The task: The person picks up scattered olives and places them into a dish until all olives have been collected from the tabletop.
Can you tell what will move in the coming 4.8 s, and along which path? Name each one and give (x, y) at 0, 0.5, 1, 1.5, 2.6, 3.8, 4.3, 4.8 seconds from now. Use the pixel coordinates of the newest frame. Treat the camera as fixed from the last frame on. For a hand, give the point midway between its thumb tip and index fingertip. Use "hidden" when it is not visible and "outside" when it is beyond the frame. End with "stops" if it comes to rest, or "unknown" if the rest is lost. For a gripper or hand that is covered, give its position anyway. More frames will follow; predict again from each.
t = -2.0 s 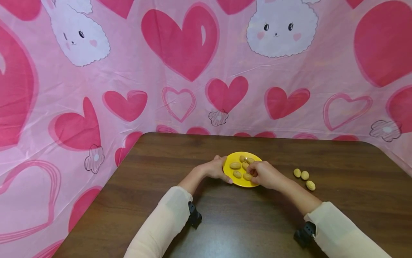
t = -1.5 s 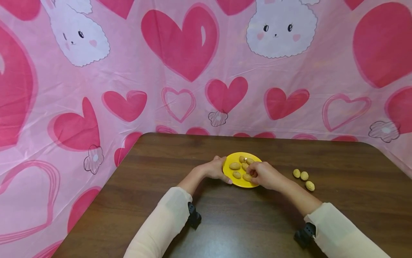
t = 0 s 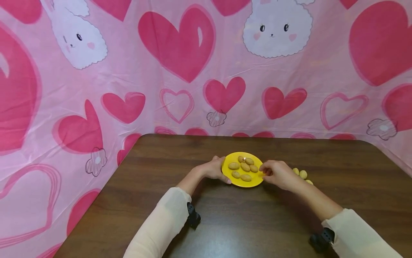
yellow-green olive: (303, 174) (303, 174) (303, 174) (303, 174) (302, 174) (302, 170) (298, 168) (289, 169)
right hand: (262, 176) (276, 173) (292, 169) (301, 170) (304, 175) (304, 171) (299, 170) (290, 169)

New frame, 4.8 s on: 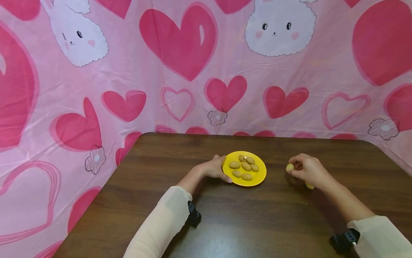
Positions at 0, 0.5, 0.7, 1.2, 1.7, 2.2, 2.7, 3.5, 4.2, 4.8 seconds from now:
yellow-green olive: (290, 168) (280, 168) (275, 167) (266, 167) (261, 169) (257, 171) (255, 173) stops
right hand: (291, 169) (280, 169) (276, 168) (267, 168) (262, 170) (257, 173) (255, 174) (255, 176) (259, 172) (269, 171)

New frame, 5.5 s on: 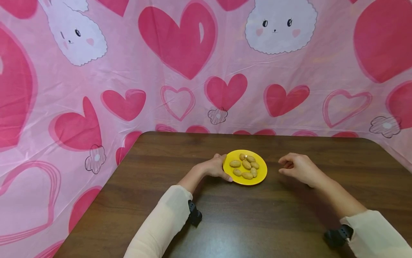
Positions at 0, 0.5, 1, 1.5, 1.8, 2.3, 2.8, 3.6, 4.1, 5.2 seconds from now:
yellow-green olive: (298, 170) (298, 170) (298, 170) (298, 170) (298, 170) (298, 169) (296, 163) (282, 162) (270, 163) (244, 166)
right hand: (281, 169) (293, 168) (299, 169) (301, 172) (301, 172) (301, 171) (298, 165) (286, 164) (272, 165) (245, 169)

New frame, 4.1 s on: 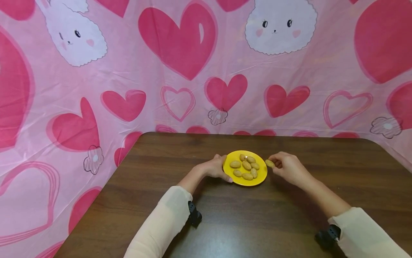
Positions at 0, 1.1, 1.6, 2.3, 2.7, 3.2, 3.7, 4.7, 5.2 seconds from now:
yellow-green olive: (270, 163) (244, 167) stops
right hand: (273, 166) (245, 170) (245, 171) (252, 167) (267, 166) (287, 168) (302, 171) (313, 184) (312, 187)

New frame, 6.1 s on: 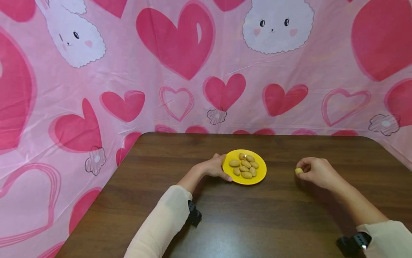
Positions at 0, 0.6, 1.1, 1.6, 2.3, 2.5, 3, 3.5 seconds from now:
yellow-green olive: (299, 171) (283, 168) (270, 169) (264, 169) (259, 169) stops
right hand: (299, 174) (283, 171) (271, 171) (264, 171) (259, 170) (258, 170) (259, 169) (269, 163)

